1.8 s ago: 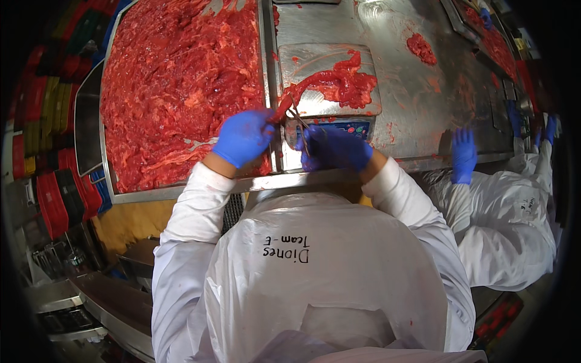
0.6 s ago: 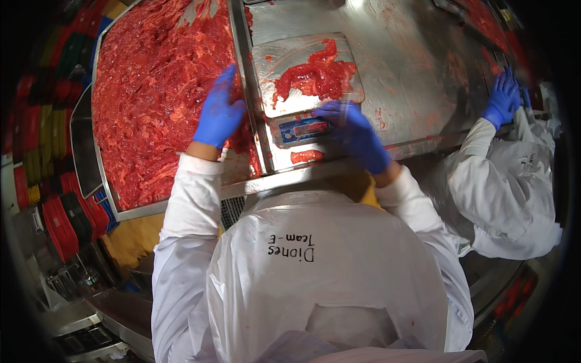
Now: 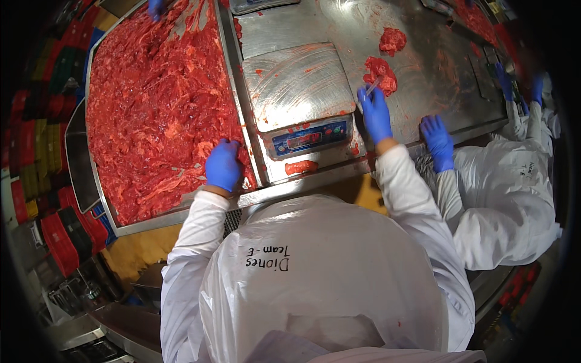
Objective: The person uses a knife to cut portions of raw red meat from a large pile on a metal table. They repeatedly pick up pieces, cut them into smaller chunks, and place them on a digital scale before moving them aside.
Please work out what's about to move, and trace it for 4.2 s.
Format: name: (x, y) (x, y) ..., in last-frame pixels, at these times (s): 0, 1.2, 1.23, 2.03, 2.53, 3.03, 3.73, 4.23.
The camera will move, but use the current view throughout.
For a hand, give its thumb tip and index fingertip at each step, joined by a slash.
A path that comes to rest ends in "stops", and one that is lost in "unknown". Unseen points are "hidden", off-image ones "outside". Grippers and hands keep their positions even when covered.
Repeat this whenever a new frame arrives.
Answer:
metal scissors: (371, 89) (354, 148) (354, 148) (353, 142) (378, 124) (337, 124) (372, 130) (310, 77)
red meat portion: hidden (291, 88) (291, 88) (291, 88) (291, 88) (291, 88) (291, 88) (294, 75)
strip of red meat: hidden hidden hidden (273, 119) (256, 108) (256, 108) (256, 108) hidden
left hand: (237, 159)/(236, 143) (254, 111)/(249, 107) (268, 107)/(263, 101) (259, 126)/(259, 119) (241, 137)/(239, 134) (257, 178)/(248, 173) (215, 121)/(214, 117) (303, 109)/(285, 68)
right hand: (356, 93)/(366, 86) (340, 157)/(355, 134) (340, 157)/(355, 134) (340, 154)/(355, 131) (359, 130)/(360, 120) (324, 140)/(323, 133) (353, 148)/(353, 139) (297, 92)/(312, 64)

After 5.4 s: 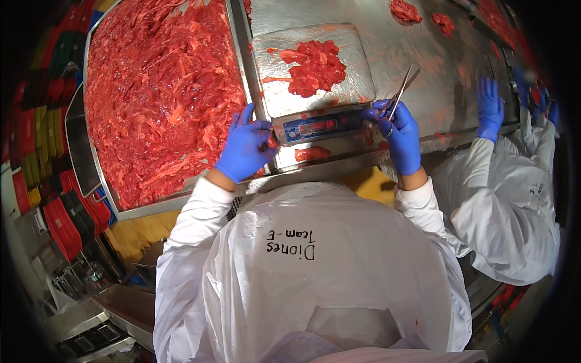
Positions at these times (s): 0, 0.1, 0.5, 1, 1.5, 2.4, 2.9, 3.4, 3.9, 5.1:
metal scissors: (397, 102) (398, 105) (391, 73) (382, 44) (370, 131) (368, 126) (374, 123) (322, 91) (295, 114) (401, 109)
red meat portion: (315, 68) (315, 68) (315, 68) (392, 38) stops
red meat portion: hidden hidden hidden hidden hidden (231, 128) (317, 65) (334, 68) (334, 72) (337, 73)
left hand: (270, 150)/(270, 141) (273, 151)/(277, 139) (252, 116)/(247, 98) (233, 134)/(230, 121) (165, 109)/(157, 114) (224, 121)/(220, 110) (268, 71)/(267, 53) (290, 94)/(290, 83) (268, 105)/(265, 95) (184, 121)/(178, 106)
right hand: (376, 119)/(375, 105) (377, 121)/(377, 109) (299, 165)/(296, 130) (367, 58)/(374, 52) (357, 140)/(375, 122) (353, 136)/(371, 118) (359, 134)/(372, 122) (320, 116)/(319, 114) (298, 126)/(292, 129) (378, 123)/(382, 110)

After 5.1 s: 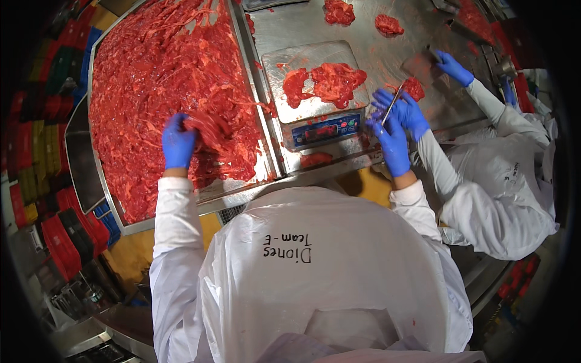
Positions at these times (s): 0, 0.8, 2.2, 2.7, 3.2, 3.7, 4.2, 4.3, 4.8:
metal scissors: (390, 109) (309, 113) (394, 94) (387, 96) (381, 98) (351, 143) stops
red meat portion: hidden hidden hidden hidden hidden (244, 110) (257, 118) (267, 98) (341, 77)
left hand: (196, 131)/(191, 116) (283, 125)/(288, 110) (235, 139)/(223, 125) (276, 106)/(272, 84) (248, 168)/(237, 157) (242, 127)/(236, 117) (254, 122)/(250, 121) (265, 102)/(260, 99) (281, 88)/(276, 60)
right hand: (372, 123)/(374, 112) (319, 124)/(318, 131) (377, 109)/(375, 103) (299, 148)/(296, 117) (362, 108)/(373, 95) (343, 156)/(352, 146) stops

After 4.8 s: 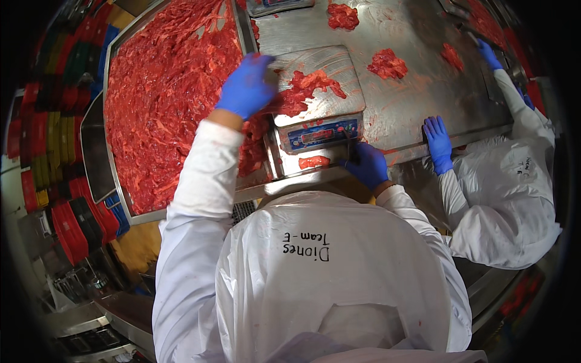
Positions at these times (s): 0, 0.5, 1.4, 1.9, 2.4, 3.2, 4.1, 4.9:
metal scissors: (350, 148) (350, 146) (313, 124) (318, 115) (304, 123) (319, 126) (342, 153) (332, 120)
large slab of red meat: hidden (261, 99) (284, 86) (287, 92) (282, 89) (265, 131) hidden hidden
left hand: (279, 94)/(275, 66) (267, 86)/(265, 71) (291, 124)/(292, 119) (291, 127)/(297, 119) (285, 120)/(287, 116) (248, 145)/(251, 129) (278, 94)/(280, 82) (279, 108)/(281, 99)
right hand: (342, 162)/(353, 155) (340, 163)/(354, 154) (308, 134)/(311, 141) (317, 106)/(320, 117) (301, 120)/(304, 131) (324, 122)/(321, 128) (348, 174)/(346, 167) (325, 145)/(324, 138)

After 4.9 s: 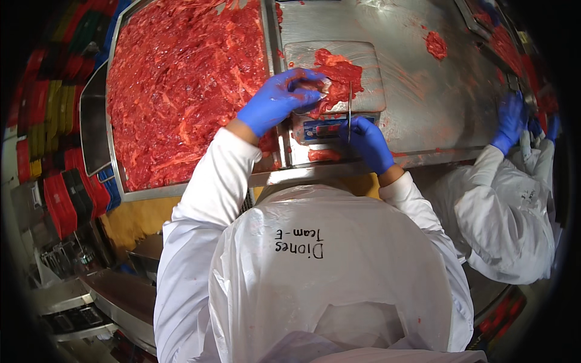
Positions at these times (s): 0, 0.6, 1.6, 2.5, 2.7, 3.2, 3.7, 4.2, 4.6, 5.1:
metal scissors: (350, 114) (380, 144) (368, 136) (394, 139) (417, 133) (327, 131) (333, 113) (368, 129) (402, 126) (345, 128)
left hand: (301, 94)/(304, 85) (282, 126)/(283, 119) (279, 92)/(278, 67) (261, 102)/(257, 93) (256, 109)/(248, 84) (265, 120)/(262, 113) (226, 145)/(225, 144) (226, 154)/(224, 151) (262, 179)/(256, 171) (316, 102)/(317, 92)
right hand: (339, 139)/(339, 132) (371, 167)/(369, 158) (362, 159)/(358, 150) (386, 146)/(382, 144) (403, 135)/(399, 131) (327, 144)/(326, 143) (320, 133)/(317, 130) (361, 152)/(355, 146) (384, 140)/(386, 134) (359, 153)/(349, 147)

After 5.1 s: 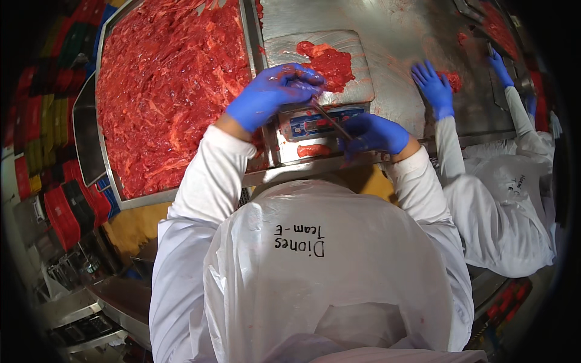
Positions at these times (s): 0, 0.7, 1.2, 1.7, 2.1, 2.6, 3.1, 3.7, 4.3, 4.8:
metal scissors: (332, 123) (388, 71) (357, 77) (346, 100) (327, 112) (323, 124) (307, 100) (288, 76) (367, 134) (362, 135)
red meat portion: (329, 65) (329, 65) (329, 65) (329, 65) (329, 65) (329, 65) (329, 65) (330, 61) (387, 55) (387, 55)
small piece of red meat: hidden hidden hidden (264, 115) (283, 92) (297, 86) (293, 85) hidden hidden hidden
red meat portion: hidden hidden hidden hidden hidden hidden hidden hidden (251, 142) (326, 73)
left hand: (298, 98)/(300, 86) (246, 97)/(227, 76) (259, 105)/(254, 84) (263, 125)/(260, 115) (281, 99)/(274, 84) (288, 97)/(280, 91) (288, 106)/(284, 99) (243, 102)/(240, 93) (253, 149)/(251, 139) (318, 91)/(322, 64)
right hand: (348, 148)/(338, 142) (370, 93)/(368, 85) (345, 95)/(339, 94) (335, 132)/(328, 122) (322, 133)/(315, 127) (322, 141)/(318, 140) (309, 115)/(304, 119) (282, 98)/(291, 63) (359, 136)/(369, 127) (350, 146)/(363, 137)

